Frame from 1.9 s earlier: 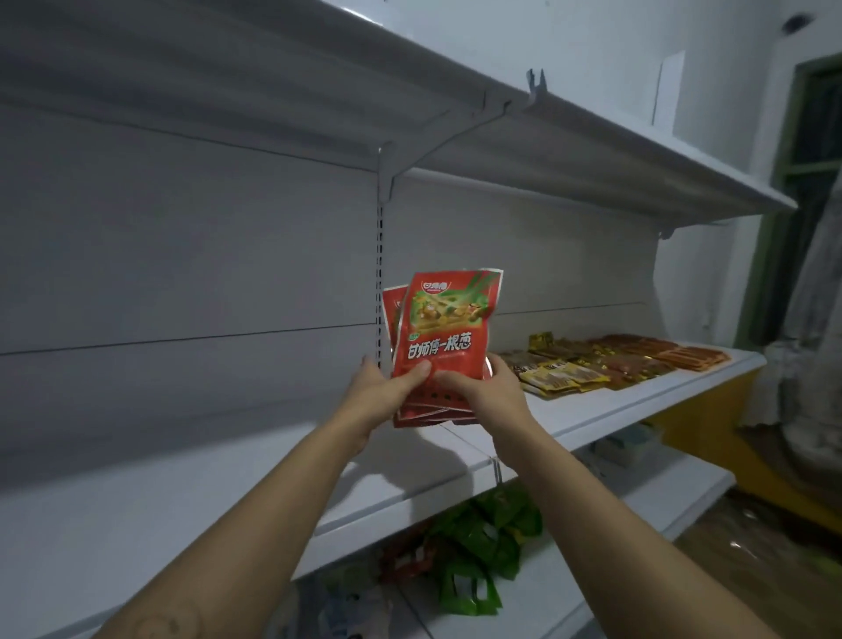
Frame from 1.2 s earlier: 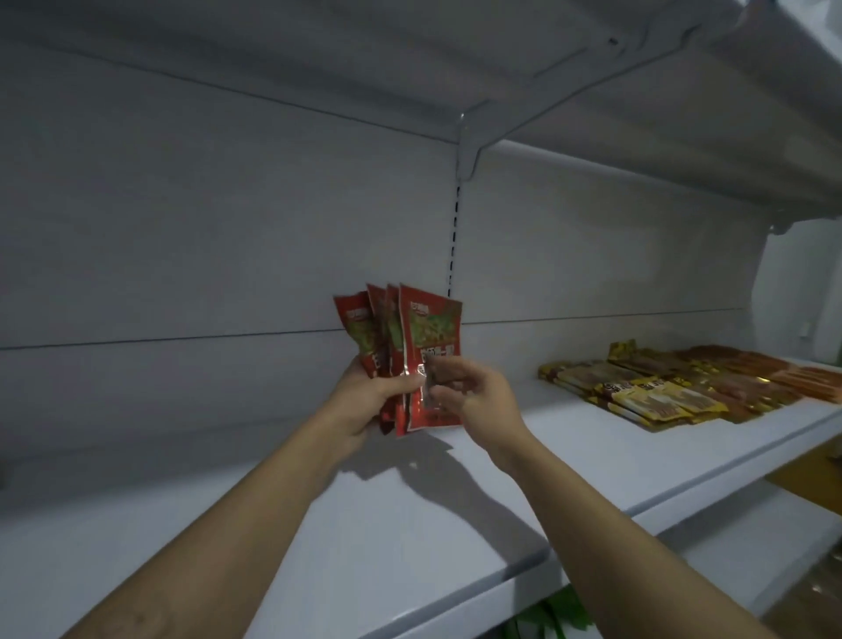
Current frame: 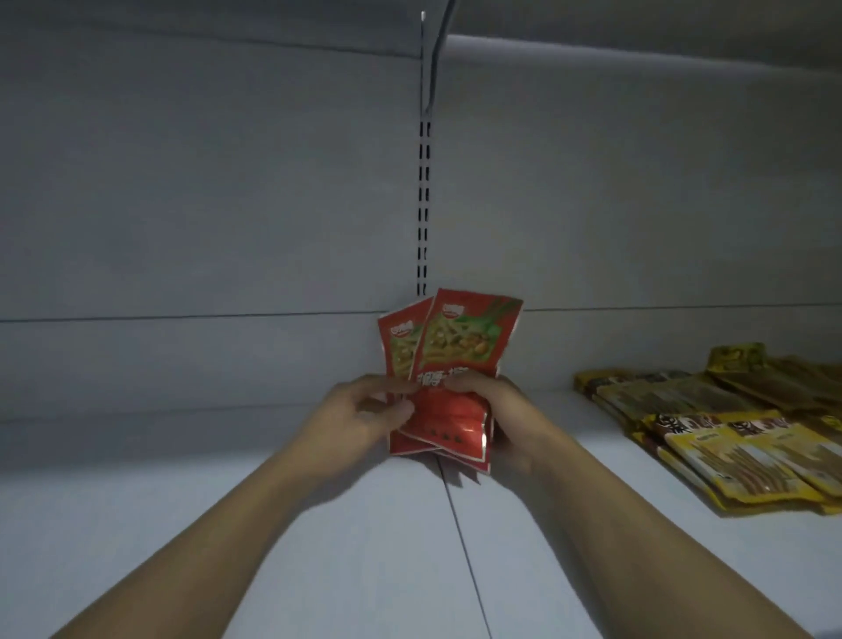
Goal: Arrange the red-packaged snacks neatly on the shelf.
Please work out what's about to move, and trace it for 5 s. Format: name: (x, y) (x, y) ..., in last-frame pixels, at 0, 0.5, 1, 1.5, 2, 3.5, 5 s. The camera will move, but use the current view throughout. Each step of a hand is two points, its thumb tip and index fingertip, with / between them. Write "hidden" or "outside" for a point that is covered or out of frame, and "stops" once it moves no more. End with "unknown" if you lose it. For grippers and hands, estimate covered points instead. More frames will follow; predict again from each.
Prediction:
stack of red snack packets: (432, 377) (384, 399) (385, 401) (389, 403) (410, 406) (414, 416) (404, 409)
red snack packet: (460, 372) (437, 387) (443, 395) (458, 398) (525, 419) (570, 442) (570, 442)
red snack packet: (408, 362) (368, 399) (372, 401) (384, 401) (407, 405) (412, 415) (515, 390)
left hand: (413, 406)/(414, 388) (422, 428)/(416, 395) (417, 402)/(413, 385) (431, 421)/(426, 395) (440, 417)/(425, 397) (433, 411)/(442, 401) (421, 399)/(407, 398)
right hand: (434, 393)/(430, 377) (440, 402)/(421, 394) (431, 382)/(441, 377) (449, 396)/(450, 380) (523, 396)/(563, 347) (421, 421)/(447, 379) (545, 380)/(539, 368)

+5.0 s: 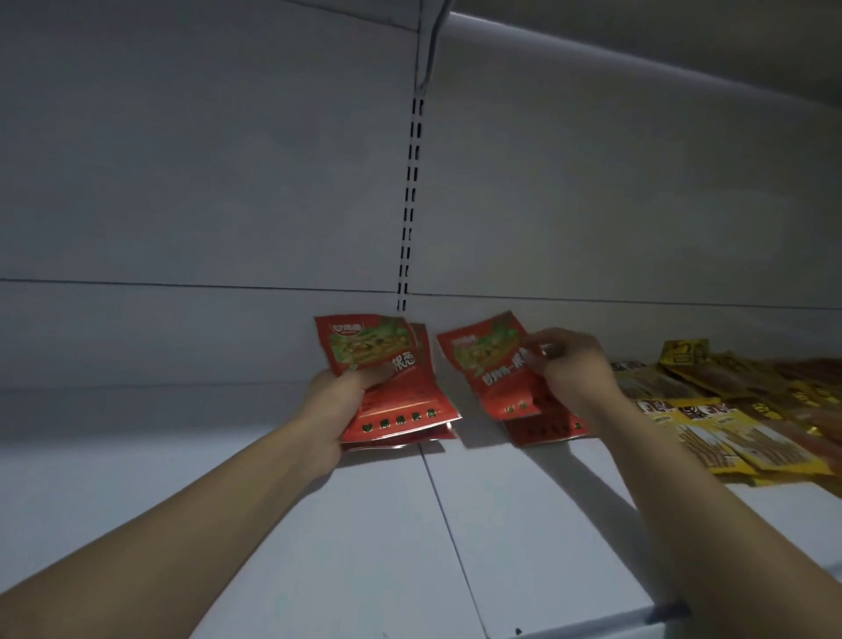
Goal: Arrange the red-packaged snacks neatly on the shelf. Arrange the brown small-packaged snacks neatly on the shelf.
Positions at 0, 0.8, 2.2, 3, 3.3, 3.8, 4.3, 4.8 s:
stack of red snack packets: (385, 381) (395, 375) (421, 411) (420, 406) (423, 405) (402, 403) (431, 390) (431, 390)
red snack packet: (550, 422) (550, 422) (550, 422) (540, 413) (537, 410) (567, 417) (567, 417) hidden
red snack packet: (495, 366) (488, 421) (501, 408) (524, 423) (524, 423) (524, 423) (524, 423) hidden
left hand: (404, 370)/(388, 371) (401, 361)/(385, 356) (450, 456)/(445, 415) (452, 441)/(461, 404) (450, 439)/(462, 403) (439, 451)/(436, 392) (133, 432)/(115, 369) outside
right hand: (522, 359)/(516, 347) (431, 351)/(453, 327) (499, 393)/(498, 393) (524, 395)/(513, 392) (525, 396)/(520, 395) (460, 372)/(468, 339) (220, 413)/(242, 327) outside

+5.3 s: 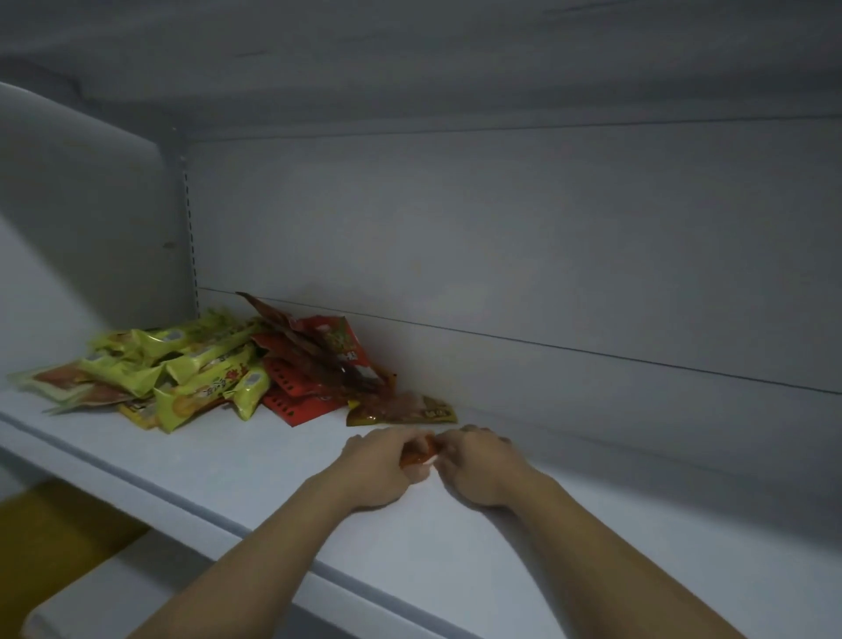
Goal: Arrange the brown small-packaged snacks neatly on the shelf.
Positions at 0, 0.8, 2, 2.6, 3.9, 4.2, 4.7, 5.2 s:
small brown snack packet: (421, 451) (439, 455) (468, 410) (472, 416) (517, 393) (553, 380) outside hidden
small brown snack packet: hidden hidden hidden hidden (492, 377) (493, 377) (819, 411) hidden
left hand: (430, 467)/(428, 458) (422, 449)/(437, 428) (405, 402)/(410, 392) (385, 379)/(389, 378) (478, 377)/(474, 385) (491, 376)/(478, 384) (793, 410)/(774, 430) unknown
right hand: (439, 455)/(432, 440) (438, 463)/(450, 433) (485, 430)/(476, 420) (486, 431)/(477, 419) (514, 394)/(517, 407) (551, 396)/(550, 397) outside unknown

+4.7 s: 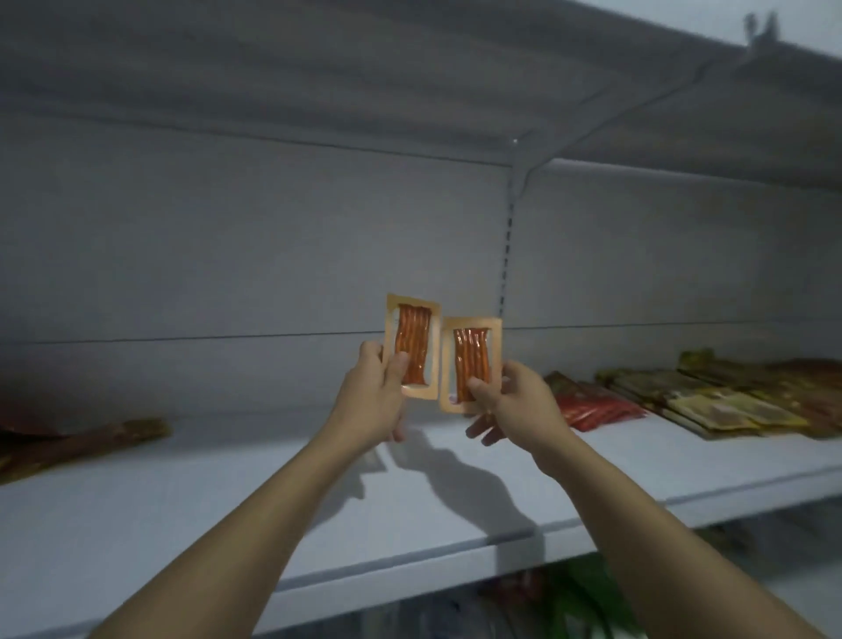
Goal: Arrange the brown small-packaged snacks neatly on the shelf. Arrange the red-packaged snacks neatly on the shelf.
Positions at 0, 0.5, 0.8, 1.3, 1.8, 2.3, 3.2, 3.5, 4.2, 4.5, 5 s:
small brown snack packet: (471, 364) outside outside outside outside outside outside (839, 370) (836, 375) hidden hidden
small brown snack packet: (413, 345) (817, 406) outside outside outside outside (839, 366) (819, 373) (826, 375) hidden hidden
left hand: (401, 348)/(396, 363) (832, 425)/(814, 418) outside outside outside outside outside/(815, 348) (821, 368)/(804, 366) (833, 374)/(813, 363) (835, 354)/(804, 342) (810, 368)/(773, 359)
right hand: (473, 378)/(472, 375) outside outside outside outside outside outside outside outside/(826, 366) (838, 356)/(805, 335) (808, 364)/(757, 329)

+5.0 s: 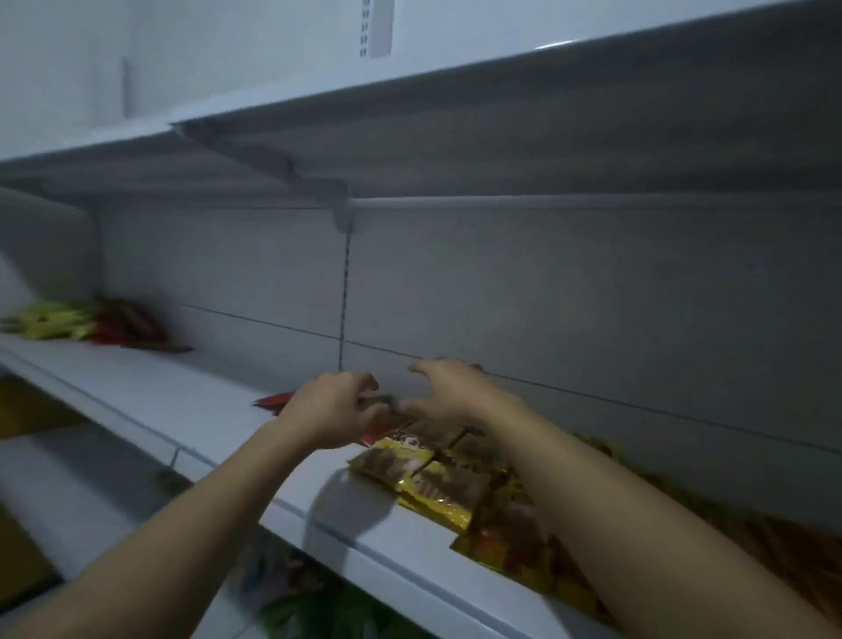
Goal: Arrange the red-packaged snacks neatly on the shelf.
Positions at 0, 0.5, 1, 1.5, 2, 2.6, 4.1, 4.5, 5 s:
bunch of red snack packets: (132, 320) (132, 320) (132, 320) (132, 320) (132, 320) (132, 320) (126, 305) (173, 342) (198, 350)
red snack packet: hidden hidden hidden hidden hidden hidden (109, 293) (150, 321) (173, 342)
left hand: (389, 406)/(376, 390) (126, 414)/(123, 395) (33, 400)/(27, 386) (36, 357)/(31, 348) (70, 337)/(72, 330) (88, 323)/(93, 317) (85, 280)/(85, 286) (144, 305)/(142, 308) (158, 346)/(177, 338)
right hand: (395, 403)/(409, 361) (137, 408)/(168, 369) (54, 392)/(88, 359) (47, 351)/(76, 329) (93, 331)/(118, 320) (122, 317)/(148, 305) (115, 289)/(111, 301) (145, 315)/(160, 300) (160, 346)/(184, 338)

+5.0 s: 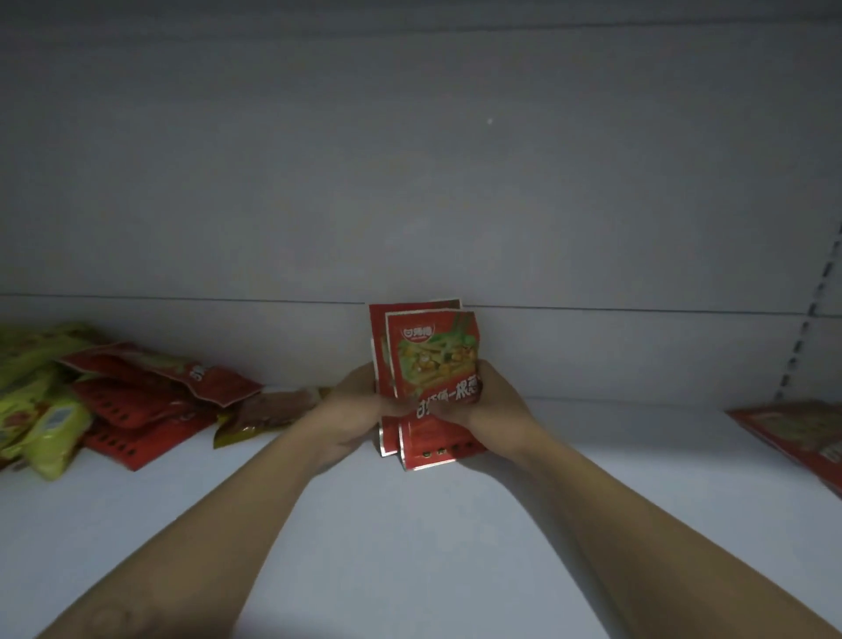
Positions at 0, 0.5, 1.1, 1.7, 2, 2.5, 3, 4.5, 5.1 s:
bunch of red snack packets: (421, 382) (400, 375) (394, 378) (442, 356) (454, 373) (431, 381) (482, 356) outside outside
red snack packet: (438, 389) (410, 384) (404, 387) (462, 358) (471, 376) (461, 384) (499, 352) outside outside
red snack packet: (178, 373) (178, 373) (210, 356) (377, 409) (377, 353) (379, 373) (438, 342) outside outside
left hand: (428, 410)/(423, 375) (280, 369)/(257, 335) (232, 373)/(237, 332) (349, 408)/(384, 328) (345, 399)/(349, 312) (395, 423)/(411, 390) (493, 379)/(492, 355) outside outside
right hand: (421, 408)/(439, 372) (393, 402)/(420, 373) (386, 405)/(415, 374) (449, 366)/(450, 359) (461, 373)/(463, 369) (458, 387)/(458, 381) (507, 336)/(515, 344) outside outside

